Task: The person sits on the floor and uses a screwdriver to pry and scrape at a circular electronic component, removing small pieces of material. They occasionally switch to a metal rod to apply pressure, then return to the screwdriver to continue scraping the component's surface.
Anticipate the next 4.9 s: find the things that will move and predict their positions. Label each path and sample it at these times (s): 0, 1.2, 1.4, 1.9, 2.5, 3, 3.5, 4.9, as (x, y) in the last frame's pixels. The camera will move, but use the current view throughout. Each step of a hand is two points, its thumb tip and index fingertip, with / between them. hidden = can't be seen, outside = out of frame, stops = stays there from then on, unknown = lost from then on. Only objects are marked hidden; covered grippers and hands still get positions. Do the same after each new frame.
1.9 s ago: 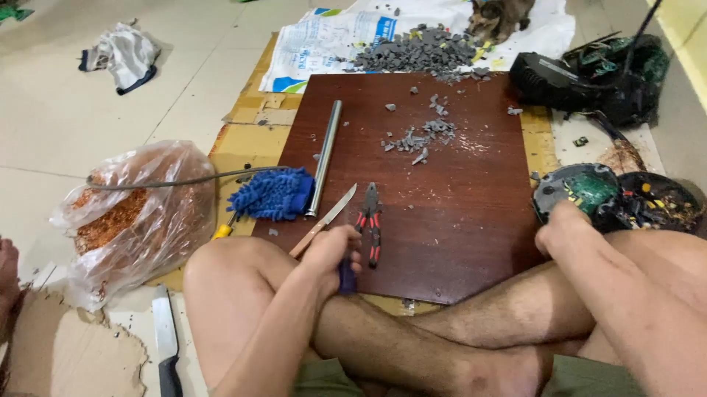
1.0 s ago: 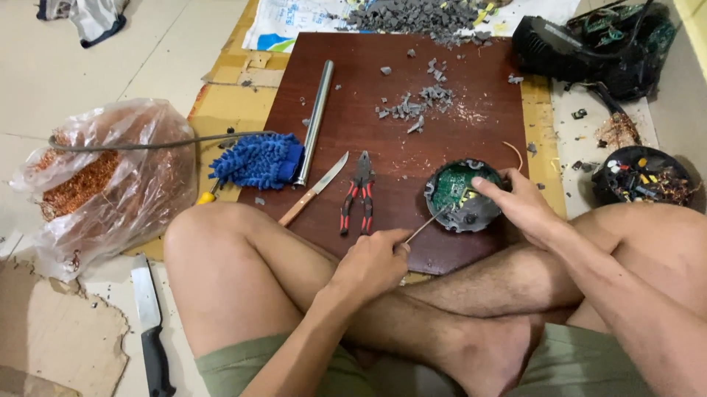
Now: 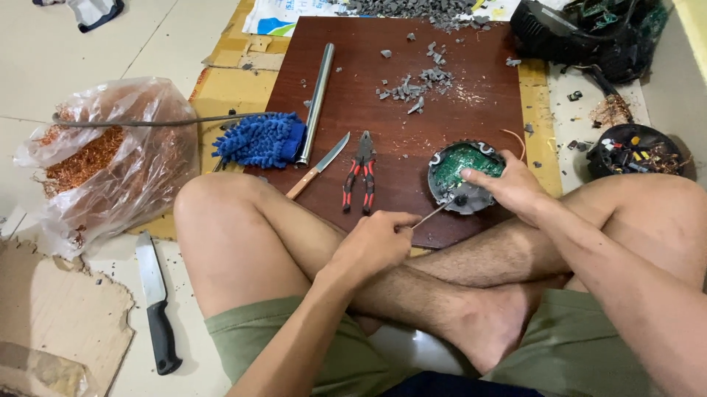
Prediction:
round black component with green circuit board: (466, 178) (468, 186) (464, 192) (466, 205) (468, 202) stops
blue-handled screwdriver: (411, 229) (416, 231) (420, 220) (428, 225) (442, 216) (442, 219) hidden (436, 221)
left hand: (402, 231)/(420, 224) (407, 244)/(421, 231) (407, 238)/(418, 222) (412, 245)/(429, 239) (438, 233)/(443, 228) (421, 243)/(440, 231) (450, 232)/(449, 243) (423, 240)/(436, 227)
right hand: (457, 175)/(484, 164) (494, 151)/(512, 158) (493, 163)/(512, 165) (484, 169)/(488, 172) (499, 173)/(491, 178) (497, 172)/(491, 175) (496, 173)/(489, 176) (499, 170)/(495, 171)

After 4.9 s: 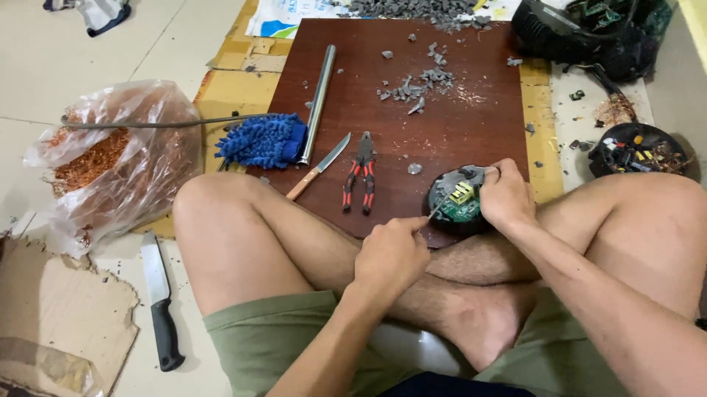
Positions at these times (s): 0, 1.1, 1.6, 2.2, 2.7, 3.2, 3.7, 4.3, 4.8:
round black component with green circuit board: (462, 198) (467, 192) (468, 198) (484, 189) (465, 198) (455, 200) (456, 203) (463, 200) (455, 190)
blue-handled screwdriver: (426, 219) hidden (428, 207) (417, 211) (408, 215) (395, 216) (392, 214) hidden hidden
left hand: (413, 239)/(427, 225) (433, 219)/(437, 207) (413, 228)/(422, 207) (464, 200)/(464, 204) (402, 228)/(412, 222) (388, 226)/(403, 218) (385, 219)/(398, 215) (427, 217)/(430, 219) (465, 238)/(466, 172)
right hand: (492, 169)/(489, 170) (499, 169)/(501, 167) (489, 175)/(489, 173) (492, 174)/(493, 176) (486, 174)/(486, 173) (470, 175)/(470, 168) (464, 177)/(458, 166) (471, 172)/(468, 165) (472, 176)/(473, 169)

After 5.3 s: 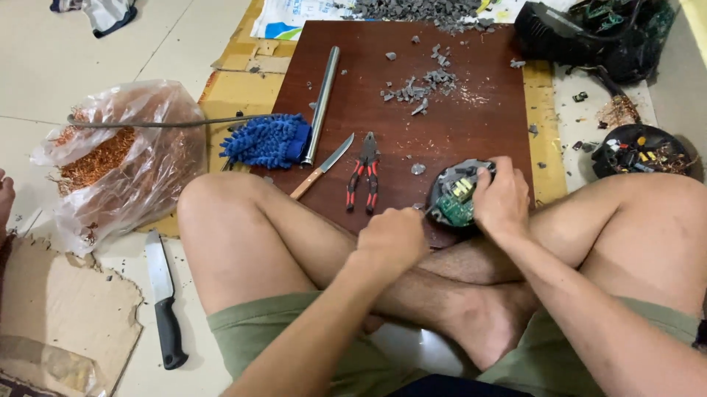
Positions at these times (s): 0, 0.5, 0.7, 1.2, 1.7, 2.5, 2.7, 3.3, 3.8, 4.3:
round black component with green circuit board: (460, 195) (460, 200) (464, 201) (473, 194) (462, 204) (461, 210) (463, 208) stops
blue-handled screwdriver: (424, 214) (410, 213) (412, 216) (397, 224) (420, 233) (429, 227) (426, 236) (426, 231) (426, 226) (407, 233)
left hand: (407, 235)/(409, 236) (399, 225)/(413, 222) (400, 228)/(412, 224) (398, 235)/(409, 224) (410, 242)/(425, 235) (412, 251)/(414, 249) (415, 245)/(412, 253) (438, 246)/(441, 246) (406, 245)/(411, 242) (397, 235)/(410, 235)
right hand: (485, 172)/(489, 165) (443, 192)/(438, 170) (437, 166)/(442, 162) (483, 161)/(493, 165) (481, 171)/(476, 173) (472, 177)/(465, 180) (480, 176)/(472, 179) (471, 177)/(464, 179) (482, 174)/(470, 183) (477, 175)/(468, 179)

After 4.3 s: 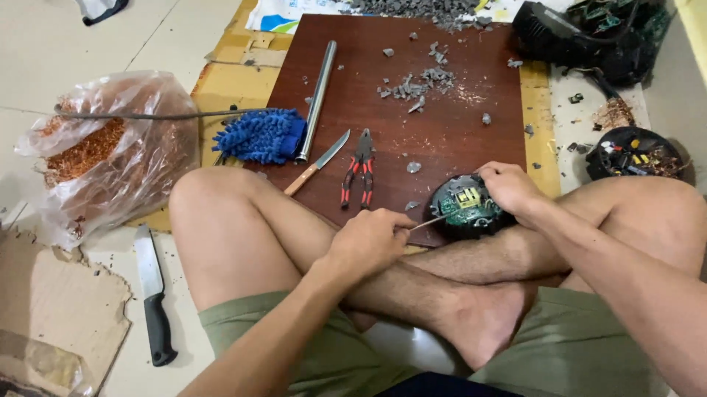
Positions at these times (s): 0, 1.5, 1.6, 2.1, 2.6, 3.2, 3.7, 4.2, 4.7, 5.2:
round black component with green circuit board: (468, 205) (468, 206) (467, 207) (466, 204) (473, 205) (467, 206) (475, 198) (469, 189) (468, 186) (467, 163)
blue-handled screwdriver: (410, 229) (419, 222) (421, 220) (435, 226) hidden hidden hidden (426, 249) (393, 214) (380, 186)
left hand: (400, 232)/(413, 232) (414, 228)/(420, 226) (411, 220)/(420, 222) (420, 245)/(420, 245) (438, 239)/(432, 231) (446, 249)/(442, 254) (494, 243)/(471, 244) (429, 254)/(432, 241) (402, 223)/(394, 207) (375, 201)/(379, 192)
right hand: (480, 172)/(470, 176) (477, 173)/(467, 178) (479, 173)/(468, 177) (485, 172)/(475, 173) (481, 174)/(473, 177) (484, 173)/(473, 177) (497, 165)/(488, 168) (488, 149)/(487, 157) (459, 183)/(487, 145) (469, 157)/(500, 136)

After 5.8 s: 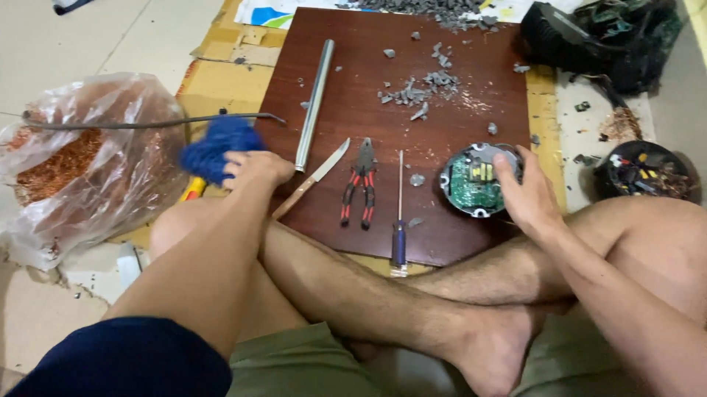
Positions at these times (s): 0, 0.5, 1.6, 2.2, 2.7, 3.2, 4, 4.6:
blue-handled screwdriver: (400, 218) (400, 218) (393, 205) (408, 204) (408, 210) stops
blue chenille cleaning mitt: (221, 150) (232, 144) (232, 144) (232, 144) (232, 144) (221, 150) (291, 92) (263, 123)
left hand: (261, 159)/(239, 154) (336, 183)/(322, 167) (375, 220)/(369, 194) (392, 212)/(390, 191) (376, 217)/(364, 201) (302, 155)/(278, 141) (331, 125)/(289, 90) (360, 202)/(319, 179)
right hand: (499, 156)/(518, 149) (507, 182)/(522, 162) (458, 248)/(467, 239) (456, 246)/(466, 235) (454, 218)/(454, 215) (449, 233)/(456, 227) stops

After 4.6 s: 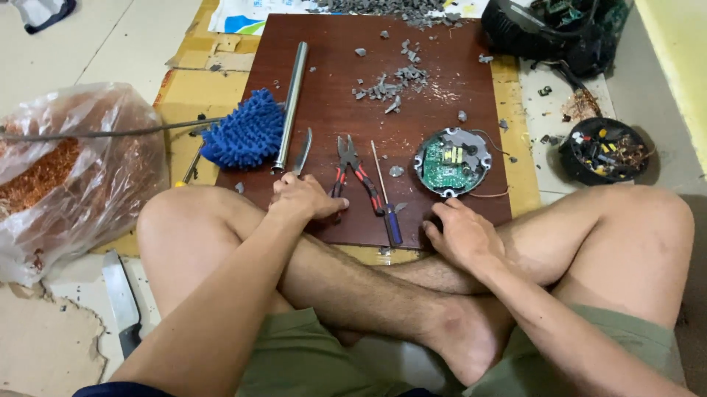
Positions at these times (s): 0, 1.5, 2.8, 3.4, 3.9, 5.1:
blue-handled screwdriver: (386, 202) (363, 178) (476, 119) (487, 123) (466, 106) (439, 94)
blue chenille cleaning mitt: (243, 132) (243, 132) (235, 135) (185, 132) stops
red and black pliers: (350, 172) (349, 167) (333, 178) stops
small wooden-handled knife: (297, 171) (324, 168) (311, 170) stops
shiny metal tube: (291, 107) (291, 107) (291, 107) (288, 115) (277, 109) (320, 215)
left hand: (344, 203)/(303, 183) (340, 183)/(337, 186) (280, 135)/(288, 139) (305, 159)/(296, 162) (346, 145)/(346, 155) (382, 218)/(380, 221)
right hand: (432, 227)/(437, 221) (432, 229)/(435, 226) (456, 136)/(454, 138) (466, 146)/(468, 141) (448, 132)/(453, 130) (438, 124)/(446, 120)

